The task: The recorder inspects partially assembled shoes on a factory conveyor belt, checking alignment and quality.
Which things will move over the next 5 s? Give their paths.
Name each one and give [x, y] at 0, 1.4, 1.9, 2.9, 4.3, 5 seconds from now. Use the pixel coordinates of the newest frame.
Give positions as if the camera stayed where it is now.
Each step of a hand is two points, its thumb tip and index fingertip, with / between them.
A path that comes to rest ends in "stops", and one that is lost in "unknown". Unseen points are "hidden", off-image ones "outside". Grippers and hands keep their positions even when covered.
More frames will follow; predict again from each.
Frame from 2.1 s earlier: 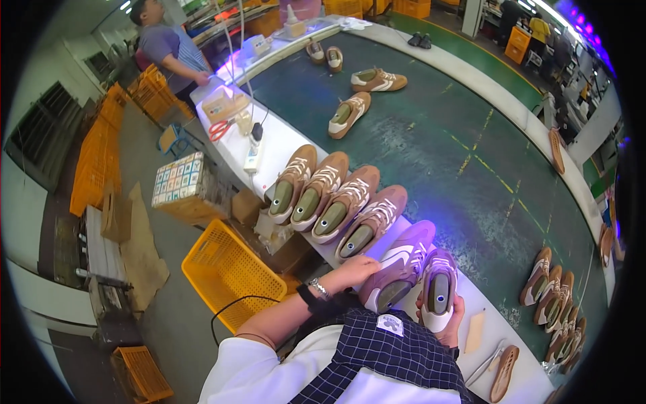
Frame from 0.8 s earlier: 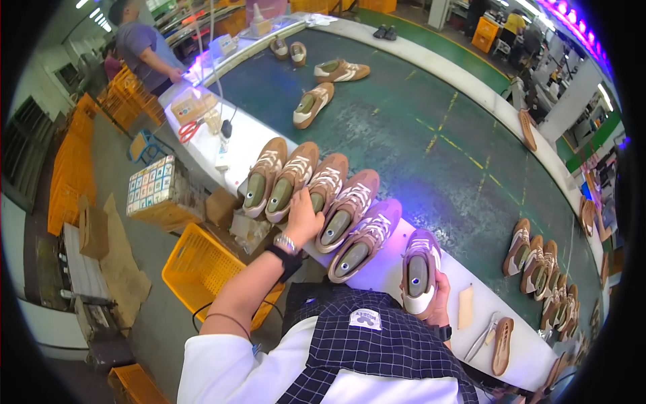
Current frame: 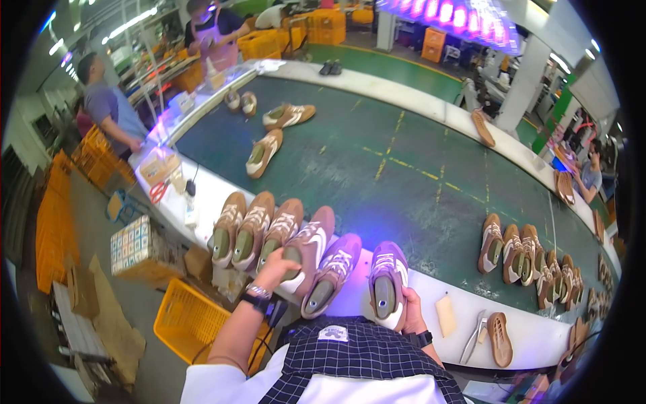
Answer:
brown sneaker with white stripes: [387, 284] [421, 266] [433, 263] [429, 277] [420, 266] [431, 267]
brown sneaker with white stripes: [308, 251] [372, 246] [376, 257] [342, 271] stops
brown sneaker with white stripes: [282, 231] [282, 231] [282, 231] [285, 233] [337, 242] [400, 235]
left hand: [300, 267]/[298, 251] [331, 281]/[345, 244] [327, 295]/[352, 251] [292, 264]/[291, 254] [309, 276]/[315, 255] [360, 283]/[363, 247]
right hand: [403, 287]/[386, 284] [431, 274]/[395, 268] [450, 281]/[403, 279] [442, 283]/[410, 273] [427, 262]/[390, 265] [433, 263]/[402, 256]

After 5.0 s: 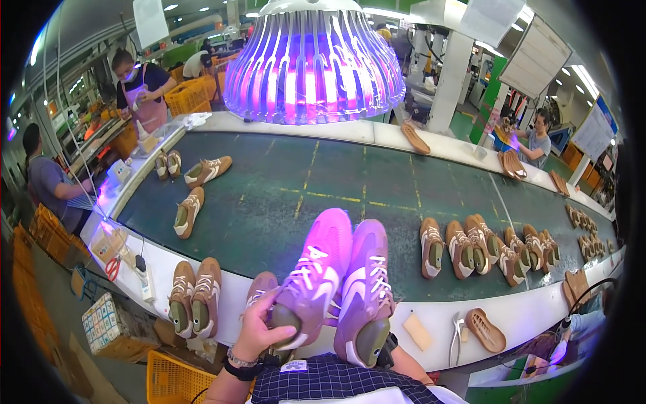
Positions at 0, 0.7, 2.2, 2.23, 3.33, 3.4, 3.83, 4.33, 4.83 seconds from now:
brown sneaker with white stripes: [365, 293] [361, 291] [374, 290] [375, 290] [371, 303] [371, 304] [326, 204] [271, 180] [271, 180]
brown sneaker with white stripes: [311, 280] [313, 297] [281, 292] [281, 292] [227, 216] stops
left hand: [289, 327]/[287, 293] [293, 298]/[315, 293] [275, 293]/[278, 284] [276, 294]/[278, 285] [210, 226]/[224, 228] [210, 233]/[220, 240] [232, 293]/[234, 291] [251, 308]/[252, 302] [319, 311]/[321, 303]
right hand: [366, 288]/[334, 289] [384, 291]/[361, 283] [377, 293]/[368, 284] [377, 293]/[368, 284] [391, 302]/[365, 298] [390, 303]/[363, 300] [349, 201]/[330, 186] [338, 258]/[337, 260] [415, 256]/[431, 251]

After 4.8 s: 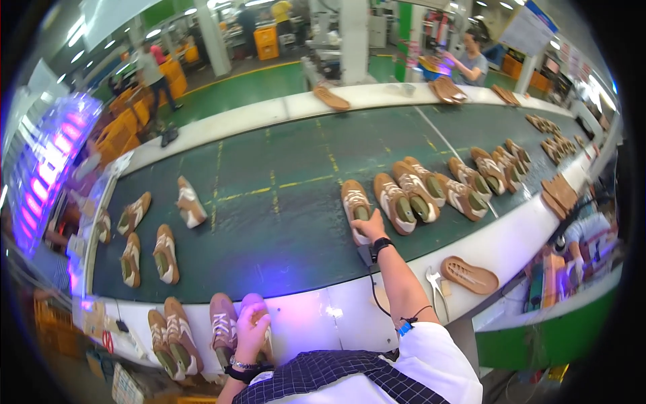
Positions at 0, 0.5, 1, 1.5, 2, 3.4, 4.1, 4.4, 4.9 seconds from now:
brown sneaker with white stripes: [256, 323] [262, 331] [264, 329] [250, 316] [237, 311] [230, 299] stops
brown sneaker with white stripes: [356, 210] [347, 227] [310, 301] [290, 303] [270, 297] [309, 275] stops
left hand: [263, 317]/[263, 308] [255, 348]/[242, 334] [270, 356]/[247, 328] [242, 360]/[227, 318] [234, 355]/[218, 311] [218, 306]/[223, 294] stops
right hand: [354, 224]/[372, 212] [369, 249]/[354, 243] [342, 311]/[321, 300] [335, 322]/[310, 297] [321, 323]/[296, 283] [320, 273]/[316, 259] [322, 273]/[319, 262] [319, 275]/[316, 264] [318, 269]/[315, 260]

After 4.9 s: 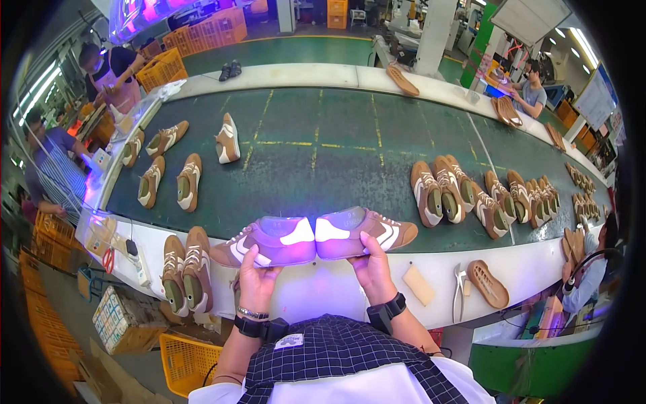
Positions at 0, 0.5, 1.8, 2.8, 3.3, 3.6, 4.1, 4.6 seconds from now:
brown sneaker with white stripes: [264, 242] [265, 243] [300, 275] stops
brown sneaker with white stripes: [174, 274] [174, 274] [174, 274] [181, 274] [165, 290] [246, 268] [307, 246] [320, 262]
brown sneaker with white stripes: [364, 233] [362, 234] [345, 271] [349, 271] [356, 257] [346, 250] [366, 249] [364, 247]
left hand: [256, 247]/[260, 237] [256, 248]/[260, 238] [271, 297]/[281, 291] [187, 286]/[173, 277] [178, 320]/[177, 292] [243, 315]/[242, 269] [289, 298]/[281, 245] [303, 270]/[322, 254]
right hand: [364, 234]/[359, 224] [362, 235]/[357, 228] [357, 270]/[341, 266] [364, 271]/[346, 268] [380, 268]/[351, 265] [361, 259]/[337, 263] [393, 257]/[351, 248] [386, 243]/[363, 239]

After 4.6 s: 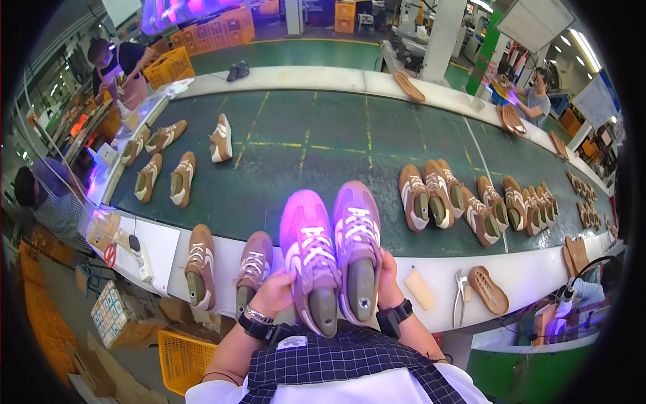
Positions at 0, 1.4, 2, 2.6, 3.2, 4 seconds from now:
brown sneaker with white stripes: [311, 263] [273, 254] [268, 256] [212, 187] stops
brown sneaker with white stripes: [357, 251] [371, 250] [376, 248] [374, 260] [277, 133] [249, 125]
left hand: [295, 271]/[316, 256] [271, 259]/[272, 250] [272, 262]/[269, 247] [219, 223]/[227, 227] [231, 283]/[233, 276] [298, 295]/[296, 282]
right hand: [379, 248]/[357, 243] [371, 257]/[364, 246] [374, 259]/[371, 245] [389, 261]/[369, 255] [292, 149]/[292, 152] [314, 300]/[307, 283]

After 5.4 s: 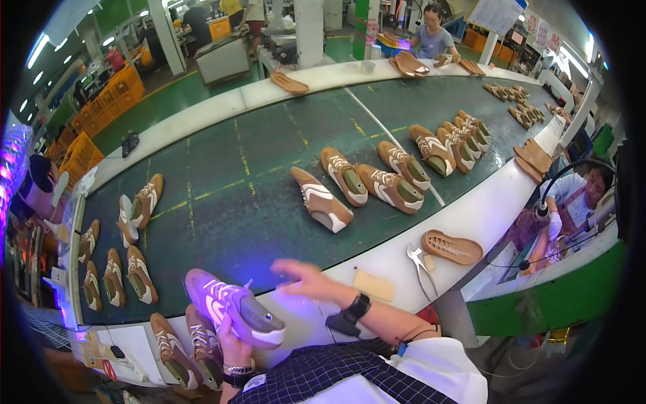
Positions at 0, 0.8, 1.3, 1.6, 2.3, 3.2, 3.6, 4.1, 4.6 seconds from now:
brown sneaker with white stripes: [174, 349] [174, 349] [177, 346] [178, 342] [176, 337] [177, 339] [175, 348] [167, 338] [167, 338]
brown sneaker with white stripes: [234, 307] [265, 327] [251, 337] stops
brown sneaker with white stripes: [321, 199] [316, 244] [299, 310] [296, 309] [304, 299] [306, 308] [281, 319] [263, 317] [263, 317]
left hand: [224, 313]/[235, 301] [258, 338]/[268, 332] [195, 363]/[169, 364] [193, 366]/[171, 362] [194, 362]/[172, 359] [192, 365]/[171, 359] [186, 375]/[167, 363] [205, 372]/[191, 365] [277, 355]/[250, 346]
right hand: [282, 288]/[278, 265] [335, 239]/[321, 239] [313, 334]/[317, 297] [312, 335]/[316, 291] [297, 308]/[301, 270] [308, 321]/[316, 301] [273, 342]/[279, 320] [315, 271]/[318, 251] [348, 191]/[362, 183]

